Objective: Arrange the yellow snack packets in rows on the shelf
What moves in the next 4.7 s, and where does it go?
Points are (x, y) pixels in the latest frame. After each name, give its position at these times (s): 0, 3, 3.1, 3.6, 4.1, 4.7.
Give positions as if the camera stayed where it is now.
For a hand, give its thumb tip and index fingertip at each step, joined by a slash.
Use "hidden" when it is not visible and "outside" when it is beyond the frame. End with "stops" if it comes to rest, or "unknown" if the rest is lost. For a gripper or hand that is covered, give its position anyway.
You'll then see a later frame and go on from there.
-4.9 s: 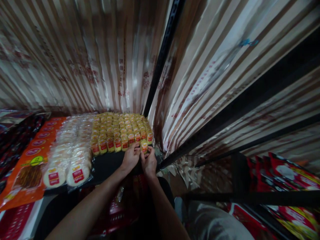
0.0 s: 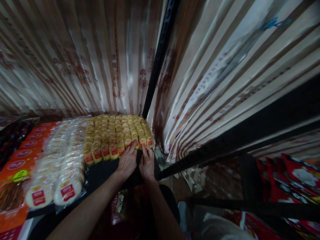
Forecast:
yellow snack packet with red label: hidden hidden hidden (111, 202) (112, 198) (136, 160)
left hand: (133, 155)/(138, 149) (119, 198)/(122, 198) (117, 202)/(119, 202) (90, 226)/(95, 213) (94, 217)/(94, 191) (126, 176)/(128, 163)
right hand: (144, 157)/(142, 145) (131, 199)/(128, 198) (127, 200)/(124, 198) (105, 220)/(104, 206) (98, 230)/(100, 210) (131, 167)/(135, 158)

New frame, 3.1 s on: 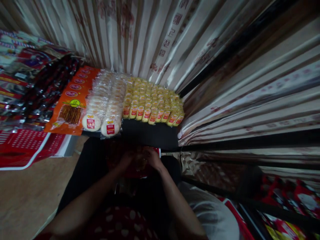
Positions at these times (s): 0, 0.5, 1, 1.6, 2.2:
yellow snack packet with red label: hidden (133, 154) (136, 153) (163, 132) (167, 121)
left hand: (138, 152)/(138, 153) (127, 157)/(128, 152) (131, 153)/(132, 137) (159, 137)/(162, 129) (166, 129)/(169, 122)
right hand: (144, 155)/(141, 152) (136, 158)/(136, 150) (134, 161)/(136, 151) (162, 133)/(166, 128) (165, 129)/(170, 122)

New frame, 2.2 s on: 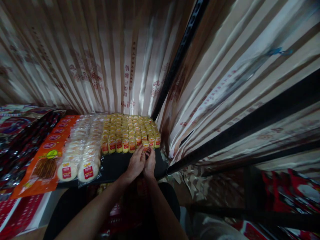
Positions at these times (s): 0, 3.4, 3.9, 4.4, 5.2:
yellow snack packet with red label: hidden hidden (119, 195) (120, 184) (138, 155)
left hand: (144, 155)/(146, 147) (124, 191)/(127, 192) (116, 193)/(118, 189) (115, 193)/(115, 186) (132, 164)/(135, 158)
right hand: (145, 154)/(148, 146) (133, 191)/(132, 187) (126, 193)/(121, 187) (128, 182)/(129, 179) (140, 160)/(141, 153)

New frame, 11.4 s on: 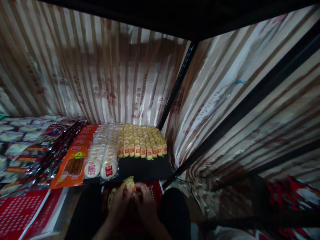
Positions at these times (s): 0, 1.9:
yellow snack packet with red label: (130, 185) (121, 154)
left hand: (129, 189)/(130, 187) (125, 165)/(125, 159)
right hand: (136, 193)/(134, 187) (126, 163)/(122, 160)

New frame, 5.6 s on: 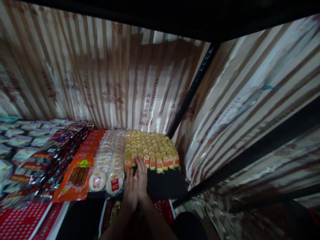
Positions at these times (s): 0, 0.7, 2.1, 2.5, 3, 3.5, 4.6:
right hand: (137, 171)/(136, 159) (134, 166)/(130, 154) (124, 144)/(126, 140) (123, 143)/(126, 138) (123, 140)/(126, 135) (123, 140)/(127, 135) (139, 152)/(135, 146)

